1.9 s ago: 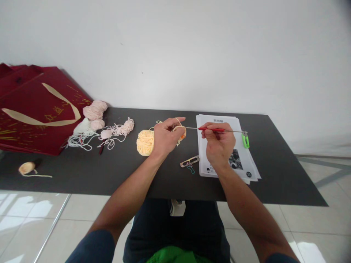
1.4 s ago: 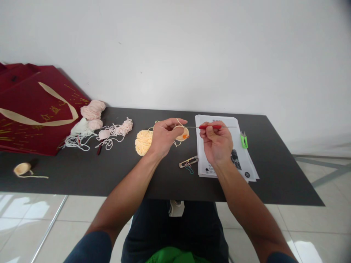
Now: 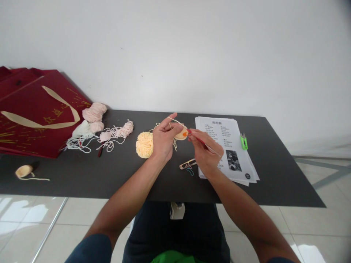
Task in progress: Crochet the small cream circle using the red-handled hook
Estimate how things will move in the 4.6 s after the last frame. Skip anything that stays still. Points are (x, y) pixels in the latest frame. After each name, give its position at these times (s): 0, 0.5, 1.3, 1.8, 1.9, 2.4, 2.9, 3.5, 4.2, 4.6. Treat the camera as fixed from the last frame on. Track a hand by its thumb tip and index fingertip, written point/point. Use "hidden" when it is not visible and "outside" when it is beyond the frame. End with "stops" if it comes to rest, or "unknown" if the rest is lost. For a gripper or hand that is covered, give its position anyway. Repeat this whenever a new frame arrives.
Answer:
red-handled crochet hook: (199, 140) (204, 128) (207, 131) (206, 131) (207, 131) (208, 132) (207, 129) (199, 130) (210, 132) (209, 133)
small cream crochet circle with orange marker: (182, 133) (181, 135) (172, 139) (171, 139) (171, 139) (171, 139) (175, 136) (183, 135) stops
left hand: (184, 125)/(177, 114) (186, 130)/(182, 115) (176, 135)/(185, 123) (175, 135)/(186, 128) (175, 135)/(186, 129) (175, 135)/(186, 128) (182, 134)/(185, 127) (187, 132)/(183, 115) (182, 131)/(181, 118) (181, 130)/(180, 118)
right hand: (192, 137)/(192, 132) (201, 127)/(204, 127) (203, 130)/(207, 130) (204, 131)/(206, 131) (204, 131)/(207, 131) (203, 133)/(208, 131) (204, 129)/(208, 128) (196, 128)/(198, 128) (202, 130)/(208, 130) (201, 131)/(207, 131)

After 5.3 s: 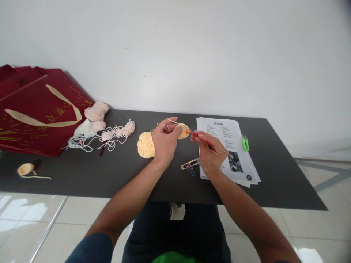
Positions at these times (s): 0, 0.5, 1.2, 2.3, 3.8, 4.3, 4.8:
red-handled crochet hook: (203, 141) (205, 131) (214, 129) (207, 128) (203, 138) (211, 136) (214, 131)
left hand: (182, 127)/(177, 119) (183, 128)/(179, 119) (183, 132)/(188, 132) (184, 132)/(184, 118) (186, 126)/(181, 115) (184, 131)/(182, 117) (185, 132)/(187, 121)
right hand: (196, 138)/(200, 137) (200, 130)/(203, 129) (213, 125)/(211, 128) (207, 126)/(207, 128) (196, 136)/(197, 133) (203, 133)/(204, 134) (209, 129)/(213, 130)

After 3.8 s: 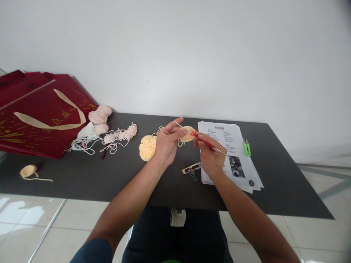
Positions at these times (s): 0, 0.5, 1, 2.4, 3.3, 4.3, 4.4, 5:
red-handled crochet hook: (205, 142) (213, 140) (216, 135) (203, 140) (206, 136) (209, 134) (212, 134) (217, 135)
small cream crochet circle with orange marker: (188, 134) (183, 141) (182, 140) (185, 138) (186, 137) (185, 140) (185, 140) (176, 141)
left hand: (188, 130)/(183, 119) (186, 135)/(184, 122) (187, 136)/(189, 125) (189, 131)/(185, 120) (188, 130)/(182, 118) (189, 135)/(187, 120) (188, 135)/(186, 120) (181, 136)/(188, 125)
right hand: (198, 141)/(199, 137) (205, 138)/(206, 138) (211, 134)/(215, 134) (198, 139)/(199, 135) (202, 135)/(202, 133) (207, 134)/(209, 133) (208, 134)/(211, 133) (214, 135)/(216, 134)

